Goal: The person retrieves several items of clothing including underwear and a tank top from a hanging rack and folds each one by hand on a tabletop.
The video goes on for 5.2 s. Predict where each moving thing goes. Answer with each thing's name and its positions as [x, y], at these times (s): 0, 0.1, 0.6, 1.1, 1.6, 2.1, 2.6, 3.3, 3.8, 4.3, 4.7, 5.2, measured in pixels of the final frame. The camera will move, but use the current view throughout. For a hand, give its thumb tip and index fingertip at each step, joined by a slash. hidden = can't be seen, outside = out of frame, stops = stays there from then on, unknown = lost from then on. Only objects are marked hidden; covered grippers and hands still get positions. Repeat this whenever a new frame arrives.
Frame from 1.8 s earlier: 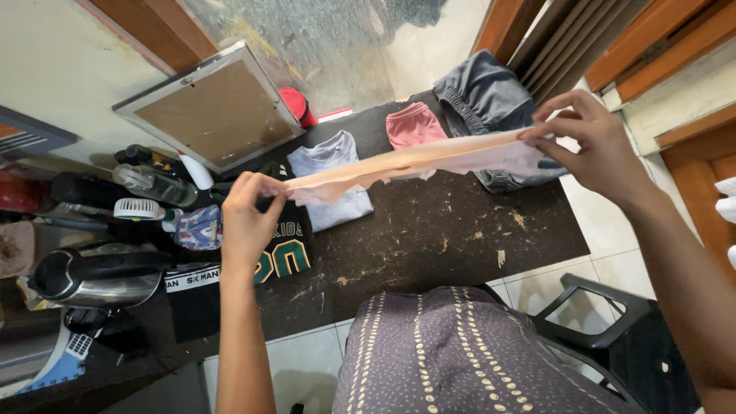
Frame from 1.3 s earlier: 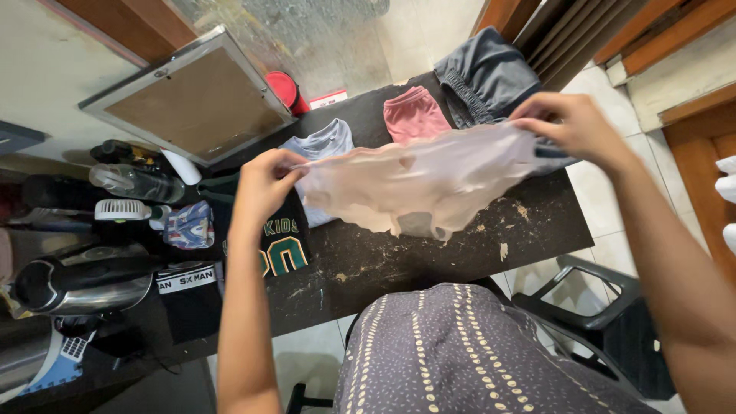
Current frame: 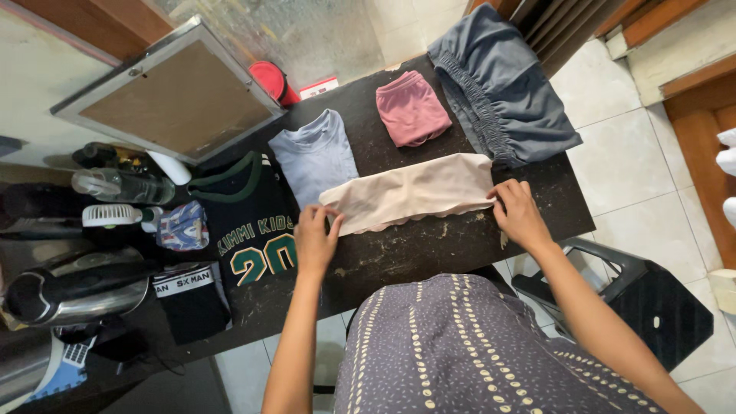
beige seamless underwear: [408, 192] [413, 191] [421, 191] [415, 186] [413, 191] [428, 123] [418, 200] [419, 200] [420, 198] [418, 184] [413, 175] [414, 169]
left hand: [344, 219]/[336, 216] [361, 206]/[356, 198] [417, 184]/[412, 160] [406, 192]/[407, 186] [387, 180]/[401, 165] [393, 159]/[398, 152] [393, 244]/[389, 242] [397, 258]/[405, 232] [400, 244]/[403, 233] [398, 210]/[392, 211] [396, 187]/[388, 179] [388, 169]/[382, 169]
right hand: [496, 204]/[491, 197] [493, 205]/[489, 197] [476, 224]/[471, 219] [458, 216]/[443, 220] [441, 176]/[425, 173] [444, 165]/[437, 154] [433, 249]/[443, 244] [436, 247]/[421, 225] [431, 248]/[443, 212] [434, 226]/[421, 206] [428, 176]/[425, 166] [431, 166]/[445, 142]

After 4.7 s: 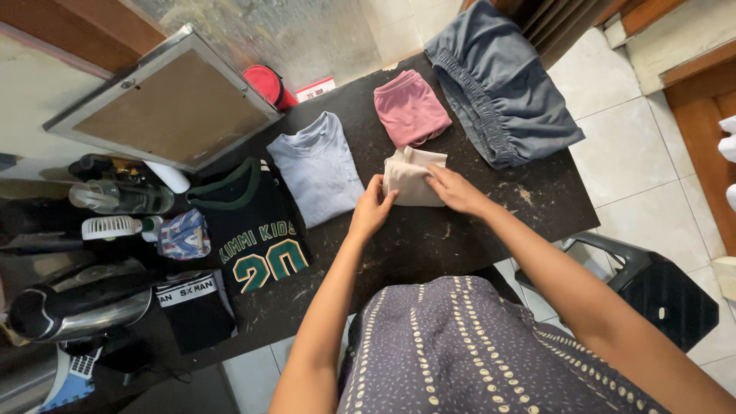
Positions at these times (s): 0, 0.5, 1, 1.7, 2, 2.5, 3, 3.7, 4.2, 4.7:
beige seamless underwear: [413, 179] [413, 172] [412, 180] [426, 206] [419, 180] [413, 168] [415, 197] [416, 201] [415, 209] [411, 149]
left hand: [396, 192]/[388, 184] [387, 174]/[382, 174] [391, 184]/[378, 166] [426, 206]/[428, 189] [412, 161]/[415, 161] [401, 157]/[395, 147] [395, 188]/[386, 179] [419, 234]/[405, 195] [403, 222]/[390, 209] [403, 164]/[395, 159]
right hand: [429, 180]/[425, 169] [431, 170]/[444, 145] [430, 180]/[436, 167] [433, 185]/[420, 172] [434, 137]/[438, 113] [429, 161]/[422, 158] [434, 193]/[441, 189] [428, 230]/[423, 197] [432, 207]/[445, 195] [423, 142]/[430, 130]

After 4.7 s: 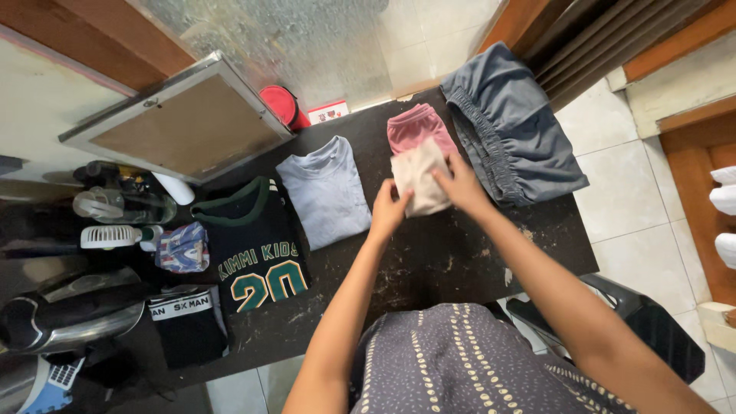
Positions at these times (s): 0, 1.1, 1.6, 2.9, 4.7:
beige seamless underwear: [421, 178] [414, 125] [415, 141] stops
left hand: [411, 191]/[403, 185] [400, 163]/[392, 144] [571, 60]/[589, 9] unknown
right hand: [432, 172]/[440, 161] [413, 160]/[408, 127] [601, 80]/[573, 62] unknown

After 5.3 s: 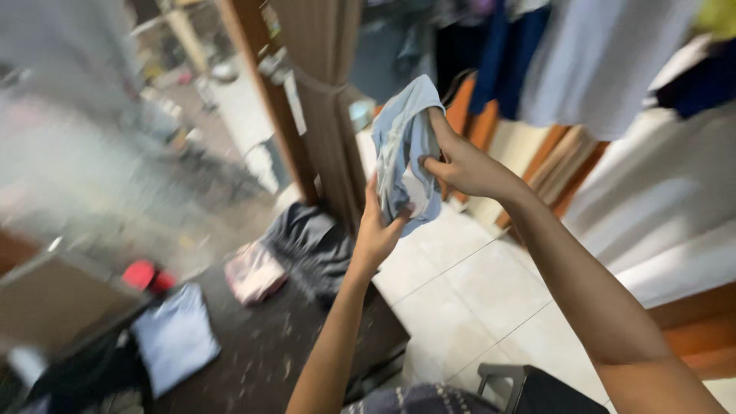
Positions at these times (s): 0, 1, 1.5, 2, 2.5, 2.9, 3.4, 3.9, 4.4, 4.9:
light gray briefs with green print: [406, 155] [237, 336] [218, 344] [217, 339] [181, 323] [235, 323] [196, 306] [180, 307] [219, 360] [249, 340]
left hand: [411, 206]/[375, 167] [212, 344]/[216, 318] [178, 367]/[179, 348] [202, 332]/[225, 328] [118, 305]/[139, 290] [104, 328]/[131, 315] [134, 346]/[133, 320] [104, 330]/[102, 324] [150, 370]/[147, 363] [221, 364]/[217, 356]
right hand: [422, 161]/[419, 96] [257, 339]/[252, 304] [241, 311]/[242, 316] [211, 315]/[196, 297] [223, 320]/[213, 315] [307, 251]/[292, 254] [254, 286]/[261, 281] [251, 278]/[257, 271] [276, 320]/[274, 313] [288, 344]/[284, 333]

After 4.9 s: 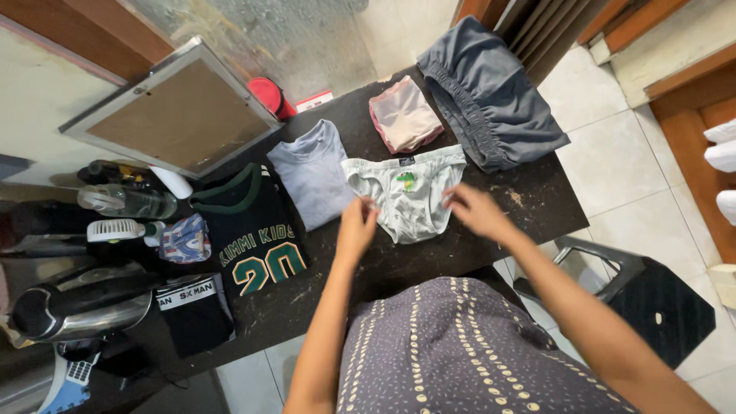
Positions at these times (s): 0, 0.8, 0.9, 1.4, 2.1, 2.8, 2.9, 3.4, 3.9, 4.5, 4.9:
left hand: [376, 211]/[370, 203] [399, 251]/[395, 242] [397, 253]/[396, 242] [395, 233]/[394, 216] [389, 176]/[377, 176] [375, 212]/[367, 194] [369, 210]/[365, 195] [397, 212]/[401, 192] [429, 215]/[428, 184] [438, 255]/[432, 211] [424, 233]/[418, 209]
right hand: [452, 206]/[447, 193] [441, 245]/[425, 224] [444, 244]/[425, 226] [435, 224]/[429, 210] [423, 173]/[434, 169] [454, 199]/[458, 178] [461, 197]/[464, 181] [464, 192]/[463, 171] [460, 191]/[462, 177] [452, 223]/[458, 218] [437, 206]/[433, 197]

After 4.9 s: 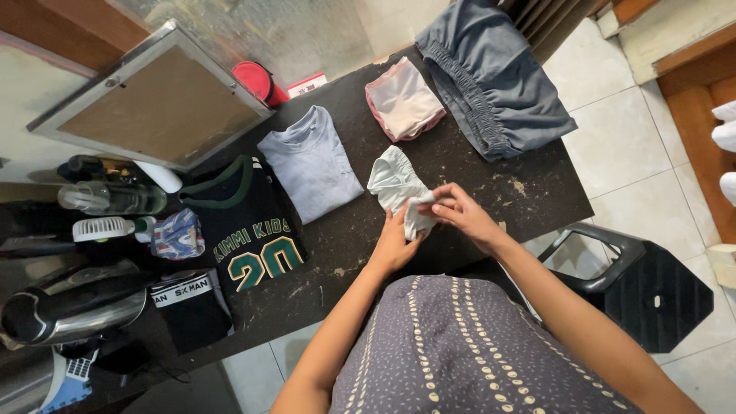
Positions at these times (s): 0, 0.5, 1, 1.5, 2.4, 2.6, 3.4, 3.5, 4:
light gray briefs with green print: [401, 191] [394, 192] [393, 191] [395, 198] [399, 191] [397, 189] [403, 187] [402, 190] [417, 225]
left hand: [423, 234]/[417, 209] [407, 229]/[400, 212] [390, 205]/[381, 197] [388, 209]/[381, 201] [399, 213]/[386, 191] [392, 194]/[380, 181] [395, 182]/[376, 189] [392, 186]/[378, 193] [405, 205]/[404, 202]
right hand: [436, 208]/[433, 197] [429, 232]/[411, 218] [424, 233]/[394, 205] [430, 225]/[407, 214] [411, 201]/[413, 186] [412, 185]/[419, 175] [410, 190]/[424, 174] [408, 191]/[416, 174] [418, 209]/[411, 192]

